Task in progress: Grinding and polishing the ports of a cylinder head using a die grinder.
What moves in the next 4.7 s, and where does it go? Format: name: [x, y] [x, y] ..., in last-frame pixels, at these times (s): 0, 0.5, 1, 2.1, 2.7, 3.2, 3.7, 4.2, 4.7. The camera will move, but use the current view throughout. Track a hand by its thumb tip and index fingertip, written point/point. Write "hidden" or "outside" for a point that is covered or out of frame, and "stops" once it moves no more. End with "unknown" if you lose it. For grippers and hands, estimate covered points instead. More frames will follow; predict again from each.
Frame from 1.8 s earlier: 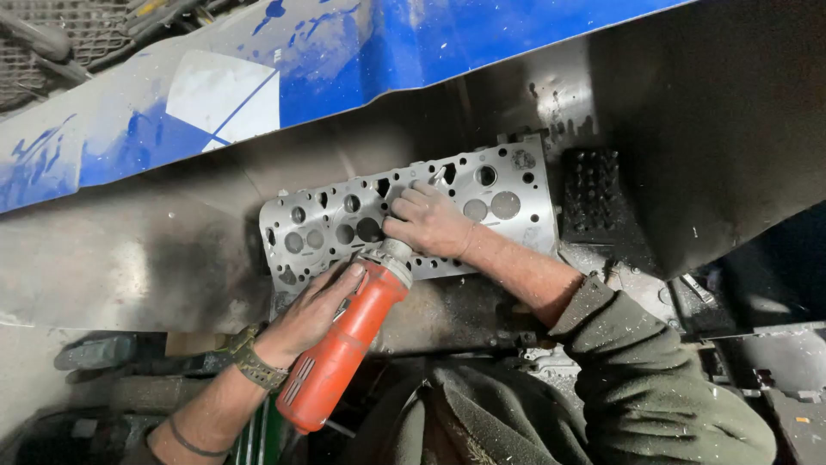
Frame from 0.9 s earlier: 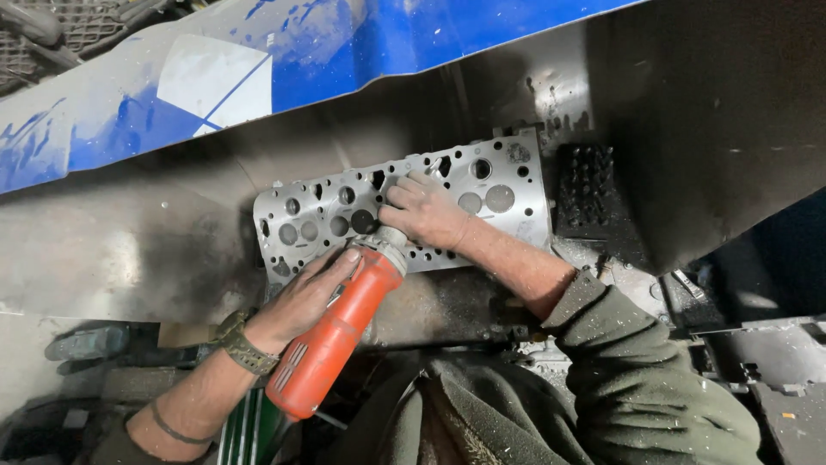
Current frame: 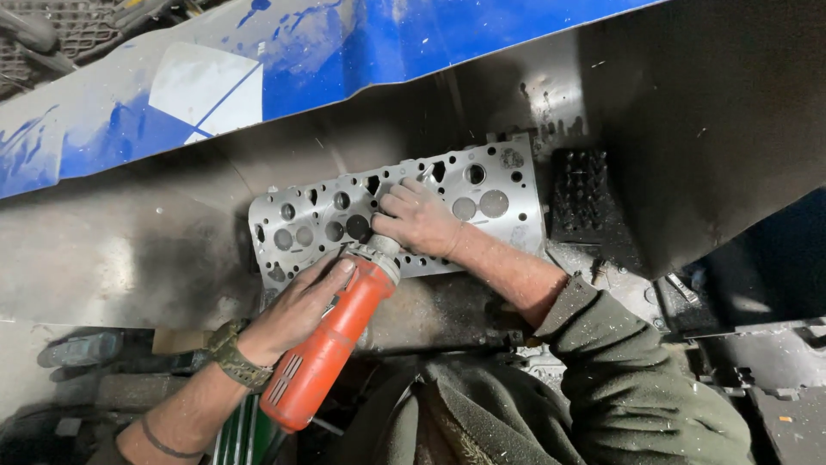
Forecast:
orange die grinder: [334, 328] [340, 333] [338, 335] [403, 360] [404, 354] [404, 357] [345, 437] outside outside
left hand: [349, 263]/[365, 269] [355, 269]/[368, 268] [355, 271]/[370, 279] [391, 299]/[399, 328] [395, 296]/[408, 302] [398, 309]/[412, 306] [331, 407]/[350, 374] outside/[341, 455] outside
right hand: [379, 239]/[377, 218] [373, 227]/[379, 223] [375, 232]/[390, 227] [409, 255]/[416, 245] [411, 245]/[416, 242] [410, 255]/[419, 250] [365, 329]/[361, 332] [354, 431]/[348, 429] [353, 439]/[346, 437]

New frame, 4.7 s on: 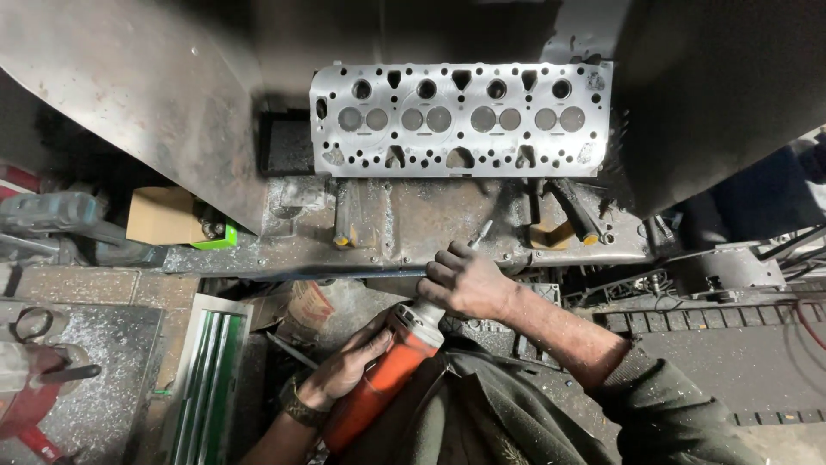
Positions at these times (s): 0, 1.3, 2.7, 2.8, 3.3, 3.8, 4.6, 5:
orange die grinder: [386, 375] [335, 385] [406, 341] [423, 332] [466, 313] [457, 313] [474, 311] [483, 311]
left hand: [387, 337]/[406, 322] [316, 356]/[341, 329] [368, 338]/[378, 320] [391, 334]/[396, 313] [431, 292]/[453, 284] [427, 281]/[459, 284] [441, 288]/[457, 281] [452, 284]/[471, 282]
right hand: [432, 287]/[432, 281] [347, 285]/[336, 279] [441, 245]/[420, 236] [454, 246]/[430, 232] [473, 224]/[454, 219] [455, 230]/[434, 225] [465, 234]/[440, 228] [462, 234]/[441, 233]

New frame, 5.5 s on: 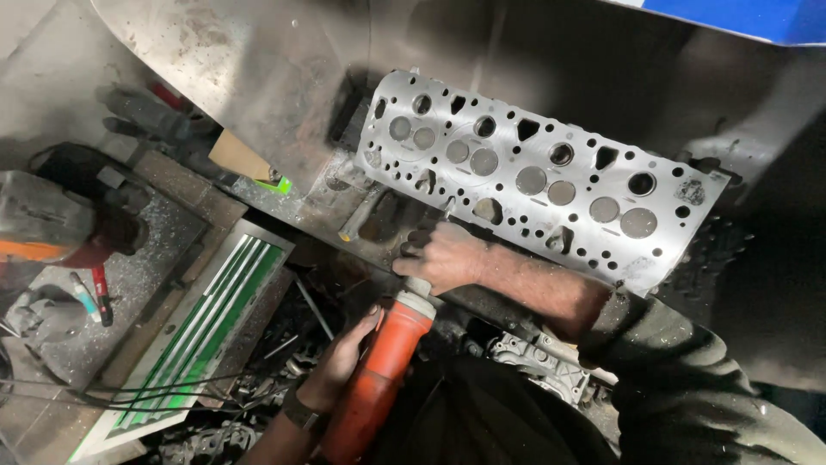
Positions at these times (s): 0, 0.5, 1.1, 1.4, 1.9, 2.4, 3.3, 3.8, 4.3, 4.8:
orange die grinder: [388, 355] [351, 338] [310, 308] [291, 292] [280, 268] [276, 258] [360, 346] [390, 362] [348, 348] [361, 340]
left hand: [373, 314]/[398, 323] [344, 297]/[366, 291] [314, 257]/[315, 282] [304, 241]/[308, 271] [312, 221]/[327, 234] [298, 221]/[321, 224] [347, 305]/[371, 303] [371, 341]/[383, 314] [324, 301]/[360, 304] [349, 289]/[364, 283]
right hand: [428, 279]/[405, 263] [405, 266]/[382, 243] [377, 243]/[368, 225] [349, 232]/[362, 223] [354, 215]/[364, 209] [353, 208]/[366, 205] [414, 276]/[385, 255] [426, 272]/[394, 262] [389, 263]/[350, 247] [365, 263]/[347, 246]

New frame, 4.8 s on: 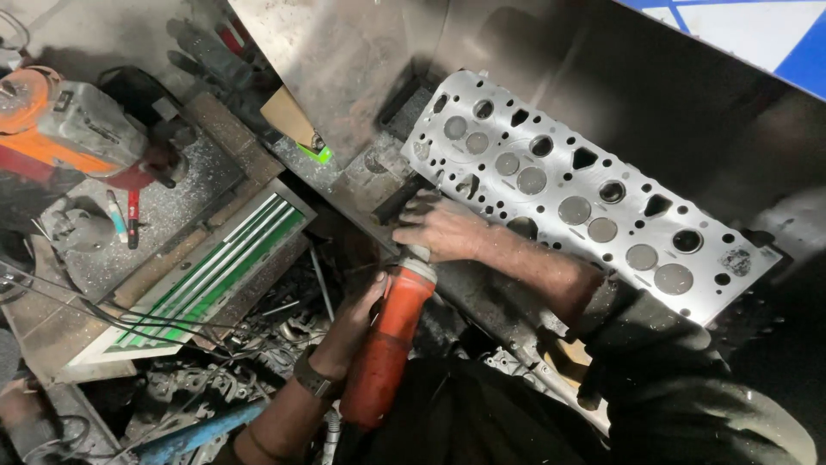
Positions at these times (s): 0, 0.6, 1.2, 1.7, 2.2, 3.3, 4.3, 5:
orange die grinder: [390, 332] [373, 326] [321, 281] [300, 239] [297, 225] [302, 234] [388, 368] [464, 408]
left hand: [396, 281]/[405, 277] [377, 271]/[392, 275] [332, 238]/[347, 244] [321, 196]/[321, 228] [335, 188]/[351, 191] [336, 191]/[354, 202] [383, 322]/[386, 347] [486, 361]/[503, 380]
right hand: [407, 257]/[392, 236] [399, 253]/[377, 230] [372, 226]/[372, 206] [363, 194]/[376, 186] [365, 184]/[382, 180] [367, 190]/[382, 182] [444, 288]/[433, 276] [532, 334]/[516, 311]

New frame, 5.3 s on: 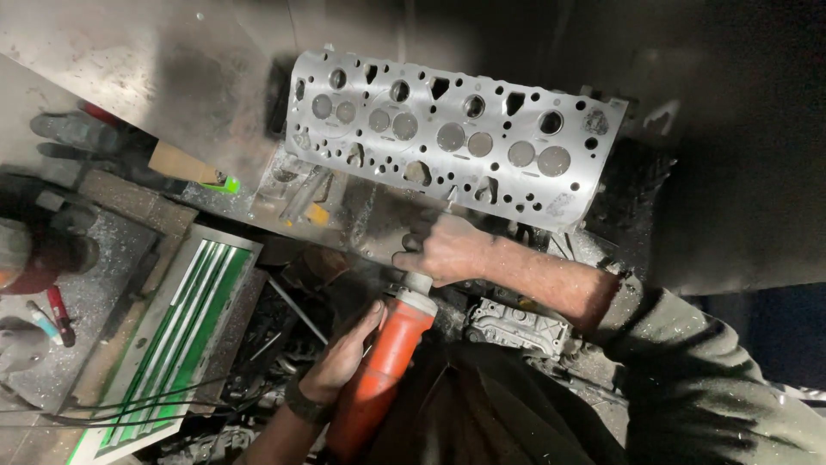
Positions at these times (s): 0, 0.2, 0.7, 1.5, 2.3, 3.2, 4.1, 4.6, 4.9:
orange die grinder: [388, 354] [395, 357] [364, 341] [274, 266] [257, 213] [341, 325] [449, 368] [457, 377] [434, 374]
left hand: [374, 308]/[403, 322] [380, 314]/[401, 306] [368, 301]/[387, 311] [300, 221]/[325, 233] [302, 193]/[321, 194] [339, 296]/[362, 276] [435, 308]/[452, 304] [472, 315]/[450, 297] [424, 321]/[436, 324]
right hand: [436, 273]/[406, 253] [440, 262]/[413, 251] [406, 259]/[389, 245] [356, 204]/[364, 204] [356, 171]/[367, 182] [397, 249]/[384, 231] [425, 280]/[422, 262] [434, 271]/[433, 269] [425, 279]/[427, 272]

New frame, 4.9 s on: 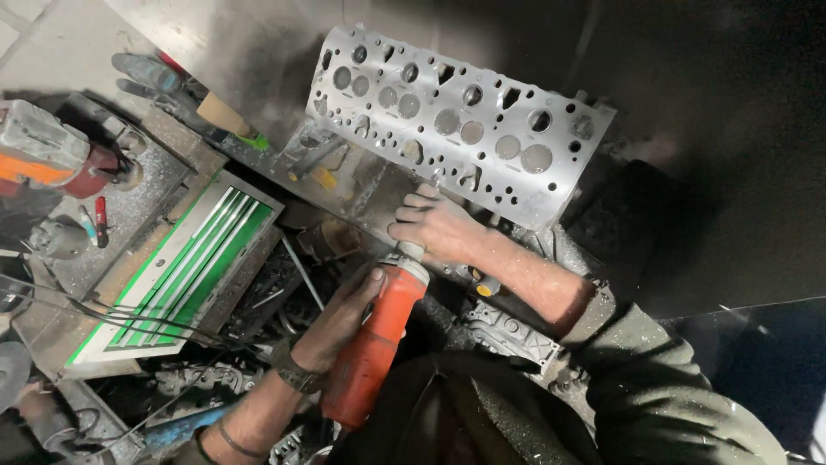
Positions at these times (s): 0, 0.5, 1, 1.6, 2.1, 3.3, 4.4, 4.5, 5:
orange die grinder: [381, 329] [376, 351] [403, 356] [410, 360] [361, 312] [285, 161] [313, 275] [324, 287] [406, 355]
left hand: [378, 274]/[393, 284] [383, 303]/[403, 301] [404, 301]/[408, 330] [408, 303]/[431, 330] [373, 260]/[370, 290] [342, 149]/[334, 161] [362, 230]/[370, 240] [350, 259]/[371, 244] [440, 295]/[435, 296]
right hand: [393, 243]/[397, 237] [428, 262]/[424, 255] [464, 293]/[436, 253] [472, 292]/[437, 257] [414, 250]/[410, 229] [388, 154]/[401, 164] [384, 212]/[395, 213] [389, 220]/[402, 220] [431, 266]/[427, 250]

